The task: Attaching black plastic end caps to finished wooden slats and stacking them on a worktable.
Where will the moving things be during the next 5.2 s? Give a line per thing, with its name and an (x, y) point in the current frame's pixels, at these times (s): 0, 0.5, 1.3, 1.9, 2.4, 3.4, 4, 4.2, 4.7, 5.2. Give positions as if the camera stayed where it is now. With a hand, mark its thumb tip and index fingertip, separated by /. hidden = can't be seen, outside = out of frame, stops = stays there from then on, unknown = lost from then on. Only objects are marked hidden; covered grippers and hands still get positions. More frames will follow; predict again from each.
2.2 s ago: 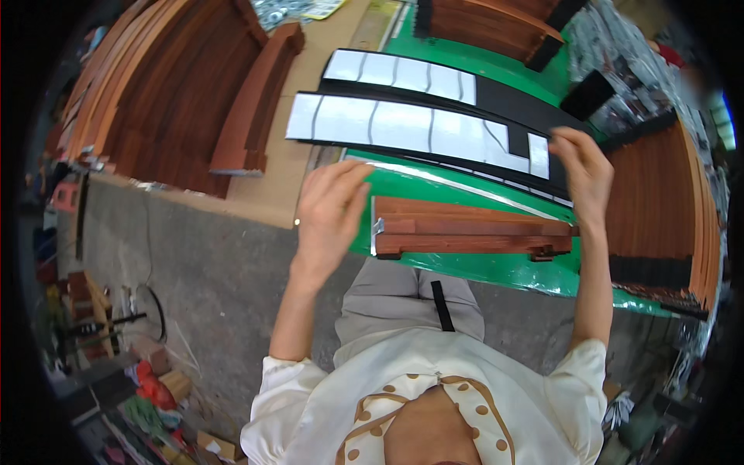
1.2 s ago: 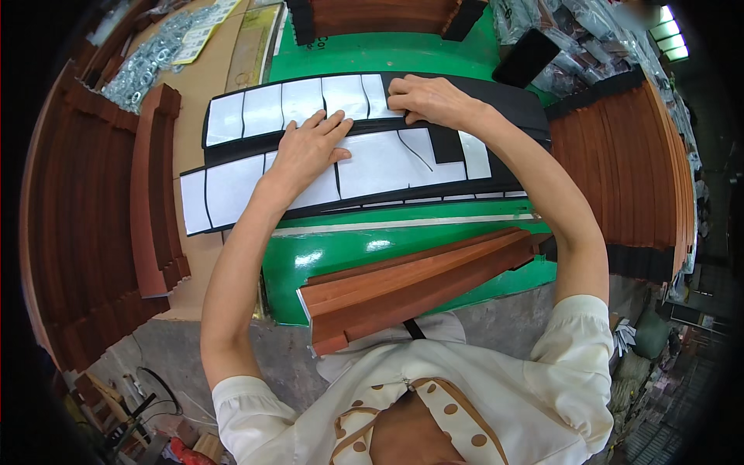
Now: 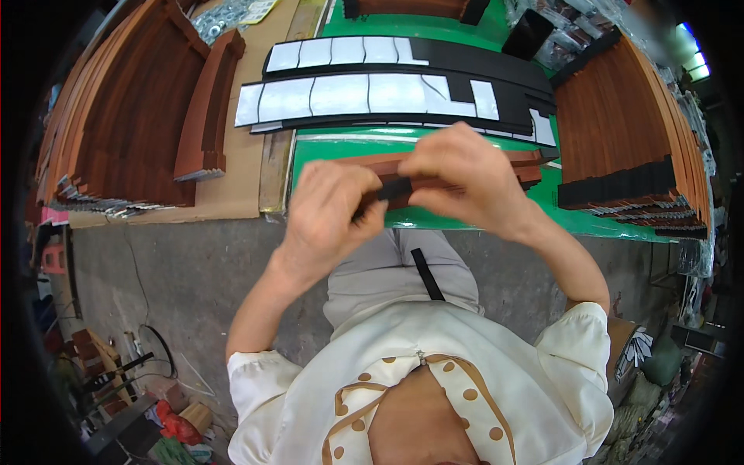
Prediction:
reddish-brown wooden slat: (428, 181) (428, 181) (449, 167) (447, 166) (452, 164) (441, 169) (434, 167) stops
reddish-brown wooden slat: (205, 102) (205, 102) (205, 102) (205, 102) (205, 102) (205, 102) (205, 102) (205, 103) (351, 113) (456, 167)
black end cap pad: (395, 187) (368, 225) (341, 175) (343, 175) (347, 174) (347, 208) (348, 213) (348, 213) (348, 213) hidden
left hand: (366, 200)/(370, 187) (350, 241)/(337, 212) (340, 191)/(330, 171) (340, 192)/(330, 172) (335, 189)/(332, 172) (326, 200)/(319, 183) (193, 175)/(200, 145) (193, 176)/(191, 144) (261, 188)/(266, 143) (343, 198)/(372, 151)
right hand: (421, 196)/(413, 168) (393, 224)/(380, 210) (366, 182)/(354, 164) (366, 183)/(352, 164) (373, 184)/(362, 165) (547, 164)/(548, 155) (550, 160)/(547, 149) (542, 159)/(537, 151) (494, 142)/(499, 113) (491, 172)/(495, 148)

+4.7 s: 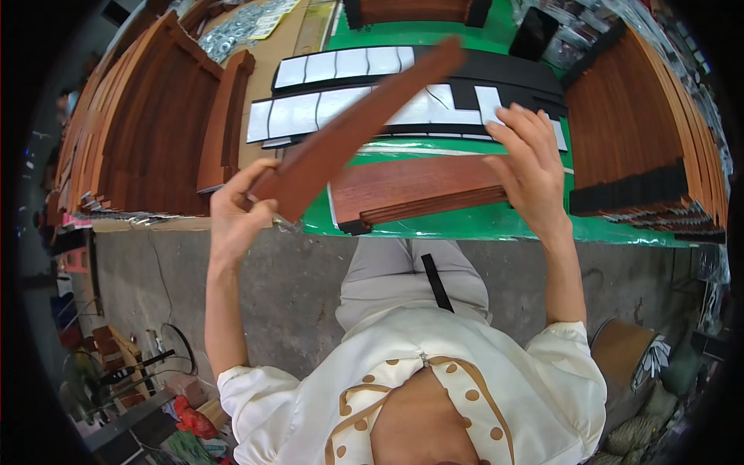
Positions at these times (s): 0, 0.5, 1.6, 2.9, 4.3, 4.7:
reddish-brown wooden slat: (355, 128) (461, 179) (449, 194) (449, 194) (474, 184) (475, 184)
black end cap pad: (422, 58) (422, 58) (423, 60) (369, 176) (357, 203) (356, 203)
left hand: (268, 205)/(271, 164) (345, 214)/(371, 168) (405, 116)/(400, 88) (361, 185)/(354, 172) unknown
right hand: (492, 154)/(493, 125) (494, 184)/(497, 159) (432, 75)/(431, 72) (388, 181)/(375, 162) (387, 206)/(372, 189) (386, 206)/(371, 189)

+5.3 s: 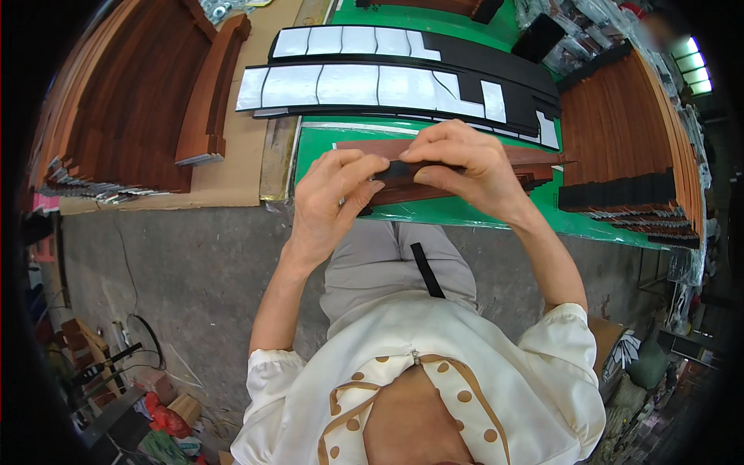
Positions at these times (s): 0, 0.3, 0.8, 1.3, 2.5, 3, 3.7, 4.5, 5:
reddish-brown wooden slat: (488, 166) (487, 168) (478, 176) (478, 176) (478, 176) (490, 160) (471, 162) (472, 163) (479, 163)
black end cap pad: (393, 171) (389, 173) (388, 173) (388, 173) (388, 173) (342, 162) stops
black end cap pad: hidden (483, 86) (467, 88) (464, 90) (587, 136) (570, 164) (557, 164) (557, 163) (567, 164)
left hand: (376, 185)/(374, 162) (369, 190)/(375, 170) (397, 122)/(415, 106) (393, 123)/(418, 108) (557, 162)/(571, 126) (514, 169)/(526, 151) (537, 168)/(537, 154) (542, 170)/(541, 155) (544, 169)/(549, 158)
right hand: (419, 180)/(406, 156) (414, 183)/(401, 168) (474, 103)/(475, 95) (470, 105)/(470, 102) (586, 166)/(587, 147) (569, 172)/(570, 157) (559, 171)/(558, 157) (557, 171)/(556, 156) (570, 160)/(567, 147)

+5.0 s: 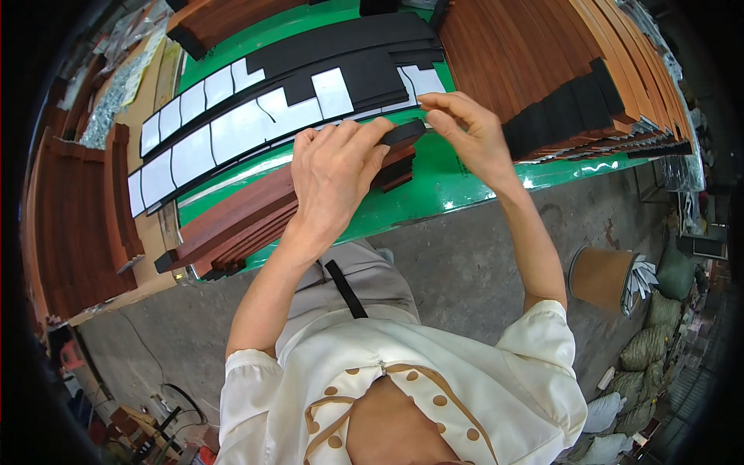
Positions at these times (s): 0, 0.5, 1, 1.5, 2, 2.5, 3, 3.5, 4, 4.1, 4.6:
reddish-brown wooden slat: (296, 186) (291, 191) (279, 189) (284, 192) (295, 195) (279, 157) (291, 160) (277, 173) (296, 177) (290, 175) (302, 174)
stack of capped wooden slats: (302, 207) (302, 207) (302, 207) (302, 207) (304, 205) (287, 191) (299, 195) (288, 205) (305, 208) (299, 209) (309, 206)
black end cap pad: (166, 260) (180, 254) (195, 238) (234, 267) hidden hidden hidden hidden hidden hidden hidden
black end cap pad: (403, 133) (418, 130) (393, 137) hidden hidden hidden hidden hidden hidden hidden hidden
left hand: (381, 151)/(381, 135) (390, 156)/(398, 141) (171, 268)/(177, 255) (201, 256)/(179, 234) (174, 222)/(218, 219) (168, 260)/(175, 215) (169, 259)/(179, 208) (165, 249)/(183, 206) (188, 242)/(198, 212) (180, 244)/(190, 211) (198, 249)/(198, 208)
right hand: (425, 117)/(419, 101) (434, 111)/(423, 93) (438, 107)/(429, 112) (435, 130)/(435, 113) (424, 101)/(407, 130) (455, 135)/(415, 116) (446, 147)/(419, 121) (453, 144)/(420, 125) (442, 150)/(420, 142) (452, 148)/(426, 137) (443, 150)/(421, 143)

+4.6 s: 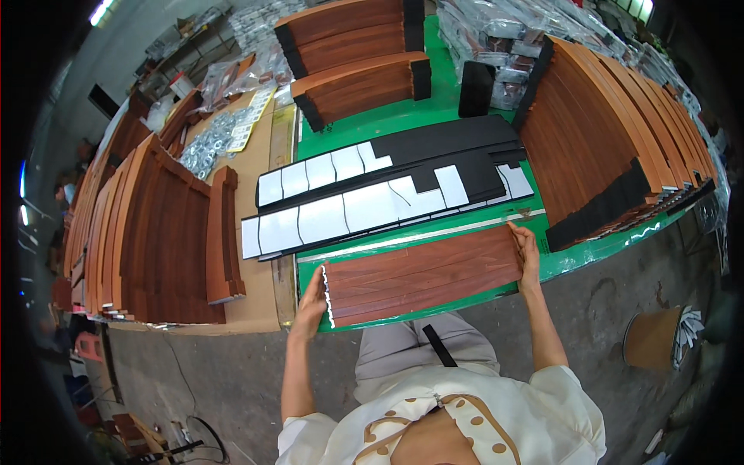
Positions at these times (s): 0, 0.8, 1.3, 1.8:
stack of capped wooden slats: (425, 278) (424, 317) (354, 146) (347, 52)
left hand: (321, 301)/(316, 265) (316, 345)/(312, 301) (223, 174)/(242, 174) (264, 58)/(273, 77)
right hand: (531, 234)/(513, 229) (536, 263)/(514, 266) (492, 95)/(470, 106) (441, 17)/(431, 39)

